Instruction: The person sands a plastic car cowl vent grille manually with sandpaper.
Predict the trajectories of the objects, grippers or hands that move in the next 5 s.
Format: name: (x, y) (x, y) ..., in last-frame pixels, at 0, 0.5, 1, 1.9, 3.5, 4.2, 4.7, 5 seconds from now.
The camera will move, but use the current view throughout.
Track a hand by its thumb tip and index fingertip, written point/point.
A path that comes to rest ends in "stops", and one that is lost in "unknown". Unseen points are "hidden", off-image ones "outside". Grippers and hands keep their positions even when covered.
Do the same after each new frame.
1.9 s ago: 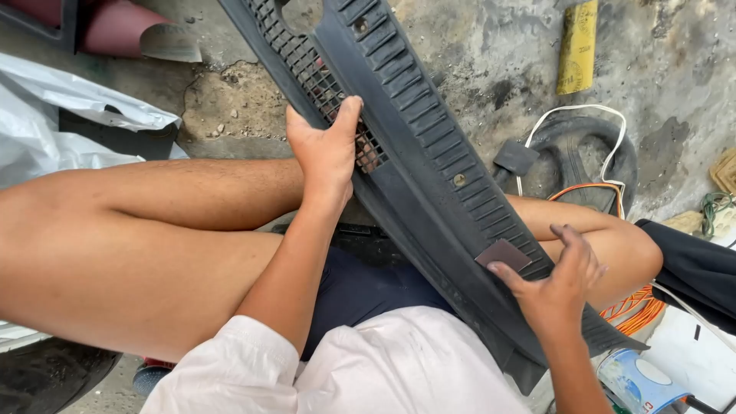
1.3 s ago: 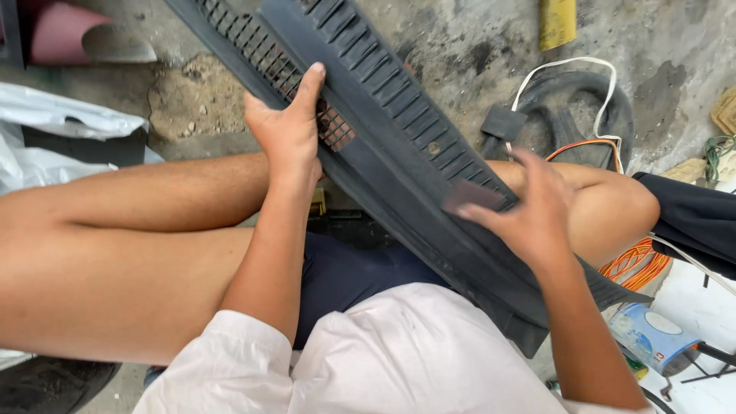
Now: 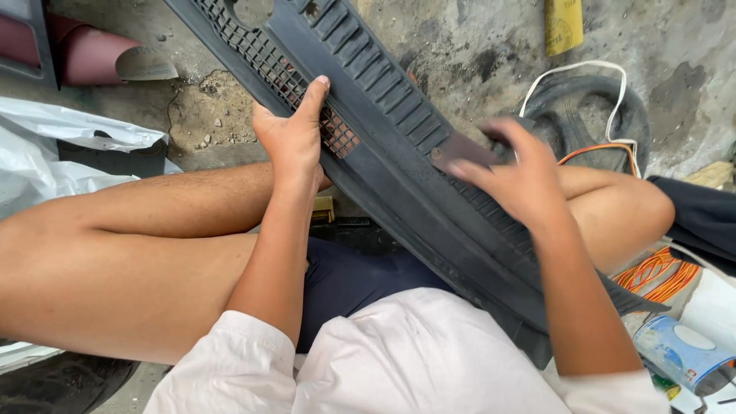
black plastic cowl vent grille: (359, 106) (356, 105) (360, 110) (359, 108) (349, 109) (370, 133) (364, 136) (358, 137)
small maroon sandpaper piece: (462, 155) (418, 101) (514, 215) (409, 88) hidden (527, 191) (474, 154) (467, 150)
left hand: (319, 84)/(296, 78) (317, 83)/(295, 80) (319, 86)/(299, 83) (318, 82)/(295, 77) (314, 90)/(292, 85) (332, 112)/(312, 104) (295, 73)/(267, 60) (307, 68)/(245, 59)
right hand: (458, 173)/(482, 130) (414, 120)/(437, 69) (504, 224)/(530, 178) (400, 106)/(419, 58) unknown

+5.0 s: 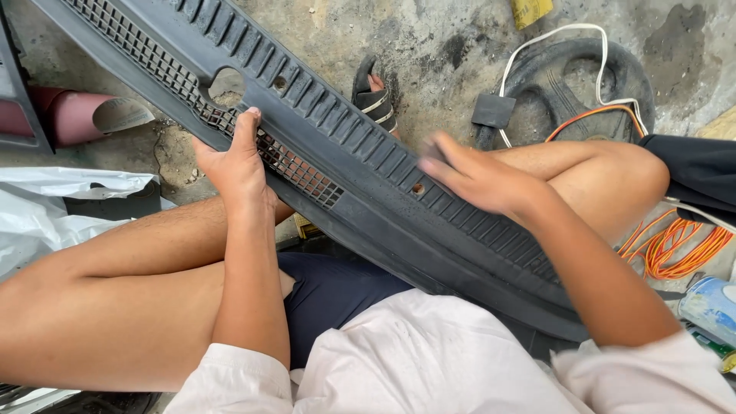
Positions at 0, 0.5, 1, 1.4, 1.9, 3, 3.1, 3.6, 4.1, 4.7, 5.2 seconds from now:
black plastic cowl vent grille: (329, 158) (325, 158) (329, 160) (331, 157) (330, 155) (329, 154) (327, 153) (331, 155) (332, 156) (333, 157) (342, 166)
small maroon sandpaper piece: (431, 153) (403, 137) (486, 173) (484, 174) (480, 180) (445, 158) (451, 158) (453, 157) (445, 152) (438, 152) (450, 162)
left hand: (262, 105)/(206, 108) (256, 108)/(219, 109) (253, 108)/(220, 106) (247, 113)/(223, 106) (247, 112)/(225, 102) (247, 114)/(222, 105) (245, 111)/(222, 104) (250, 114)/(223, 103) (256, 115)/(229, 104) (260, 120)/(234, 111) (273, 127)/(238, 115)
right hand: (427, 159)/(429, 157) (400, 142)/(400, 138) (486, 159)/(480, 155) (464, 185)/(473, 166) (463, 189)/(463, 183) (429, 166)/(433, 157) (433, 167)/(437, 157) (431, 163)/(434, 154) (424, 158)/(432, 150) (418, 157)/(424, 148) (428, 166)/(434, 157)

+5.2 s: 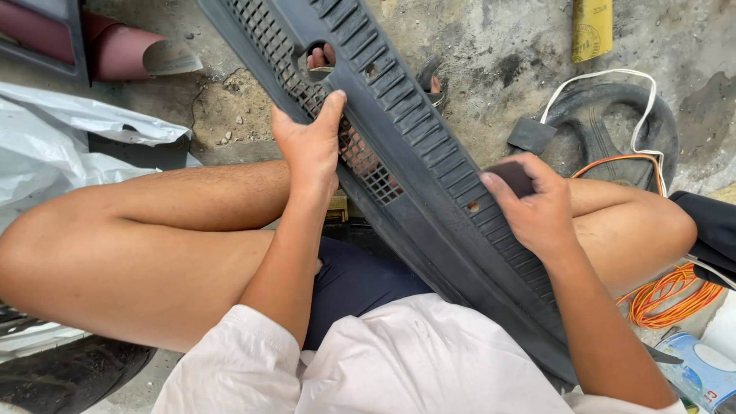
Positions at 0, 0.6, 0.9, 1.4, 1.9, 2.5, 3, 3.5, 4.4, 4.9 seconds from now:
black plastic cowl vent grille: (396, 155) (408, 174) (410, 180) (405, 179) (408, 176) (410, 178) stops
small maroon sandpaper piece: (508, 179) (500, 162) (513, 193) (498, 177) (494, 169) (461, 118) (462, 119) (463, 119) (487, 150) (527, 207)
left hand: (339, 98)/(305, 77) (358, 111)/(313, 105) (345, 90)/(311, 94) (314, 71)/(282, 67) (317, 69)/(288, 67) (319, 70)/(290, 68) (319, 71)/(289, 67) (323, 69)/(296, 70) (323, 70)/(293, 67) (319, 67)/(290, 62)
right hand: (484, 178)/(492, 170) (476, 161)/(481, 158) (486, 185)/(489, 181) (474, 173)/(480, 167) (471, 166)/(478, 159) (440, 123)/(448, 117) (438, 120)/(445, 114) (442, 117)/(448, 108) (465, 154)/(471, 146) (515, 209)/(518, 193)

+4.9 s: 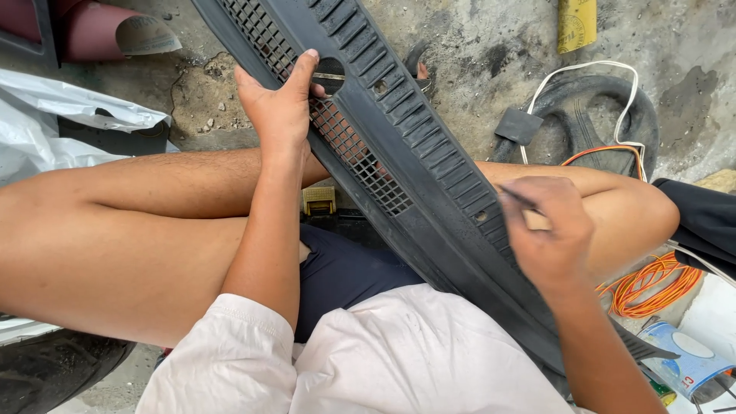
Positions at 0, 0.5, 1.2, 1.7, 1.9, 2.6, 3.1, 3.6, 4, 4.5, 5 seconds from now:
black plastic cowl vent grille: (405, 167) (404, 165) (404, 167) (407, 175) (402, 178) (398, 182) (398, 186) (398, 178) stops
small maroon sandpaper piece: (517, 199) (471, 193) (465, 193) (475, 194) (475, 196) (485, 190) (501, 190) (485, 210) (482, 203) (489, 196) (473, 190)
left hand: (307, 56)/(276, 51) (308, 55)/(276, 49) (309, 54)/(278, 50) (312, 63)/(280, 57) (316, 59)/(264, 65) (305, 81)/(276, 80) (381, 171)/(361, 164) (379, 153)/(357, 155) (384, 149)/(352, 149) stops
right hand: (506, 201)/(509, 185) (463, 197)/(454, 183) (463, 190)/(451, 178) (465, 196)/(455, 186) (470, 187)/(453, 186) (488, 179)/(475, 176) (503, 190)/(494, 183) (473, 205)/(460, 204) (471, 200)/(460, 195) (489, 191)/(477, 189) (470, 186)/(453, 182)

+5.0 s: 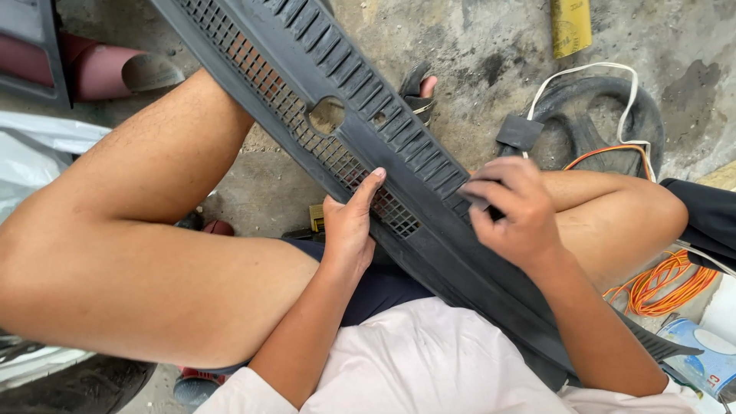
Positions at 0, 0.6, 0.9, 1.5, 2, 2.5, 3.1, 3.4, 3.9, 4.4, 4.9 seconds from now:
small maroon sandpaper piece: (478, 200) (459, 203) (457, 201) (448, 207) (473, 195) (456, 179) (450, 190) (450, 192) (536, 141) (465, 200) (467, 201)
left hand: (391, 165)/(360, 171) (391, 165)/(365, 172) (389, 165)/(365, 171) (389, 166)/(370, 171) (389, 170)/(370, 172) (378, 178)/(377, 172) (380, 179)/(377, 173) (388, 167)/(366, 175) (381, 182)/(379, 175) (381, 183)/(380, 174) (396, 173)/(360, 171)
right hand: (476, 197)/(459, 194) (466, 188)/(449, 187) (473, 184)/(452, 182) (459, 195)/(446, 194) (475, 191)/(463, 180) (469, 187)/(451, 181) (473, 190)/(451, 185) (463, 188)/(446, 190) (545, 156)/(526, 140) (491, 190)/(468, 183) (484, 184)/(466, 187)

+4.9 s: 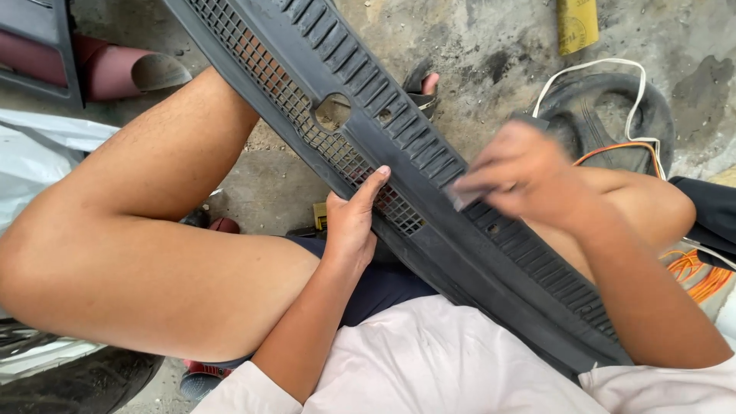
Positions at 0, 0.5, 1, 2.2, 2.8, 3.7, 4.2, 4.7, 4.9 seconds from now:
small maroon sandpaper piece: (469, 194) (460, 201) (488, 169) (468, 169) (494, 146) (465, 160) (466, 160) (457, 171) (519, 121)
left hand: (398, 165)/(363, 165) (400, 166)/(375, 168) (388, 173)/(384, 170) (398, 161)/(384, 175) (396, 161)/(380, 170) (384, 174)/(383, 170) (386, 175)/(385, 170) (398, 164)/(379, 175) (397, 163)/(378, 176)
right hand: (486, 178)/(467, 180) (478, 201)/(456, 194) (496, 184)/(470, 172) (479, 178)/(446, 173) (497, 167)/(466, 176) (479, 169)/(464, 167) (476, 167)/(462, 159) (472, 173)/(452, 166) (517, 143)/(498, 126)

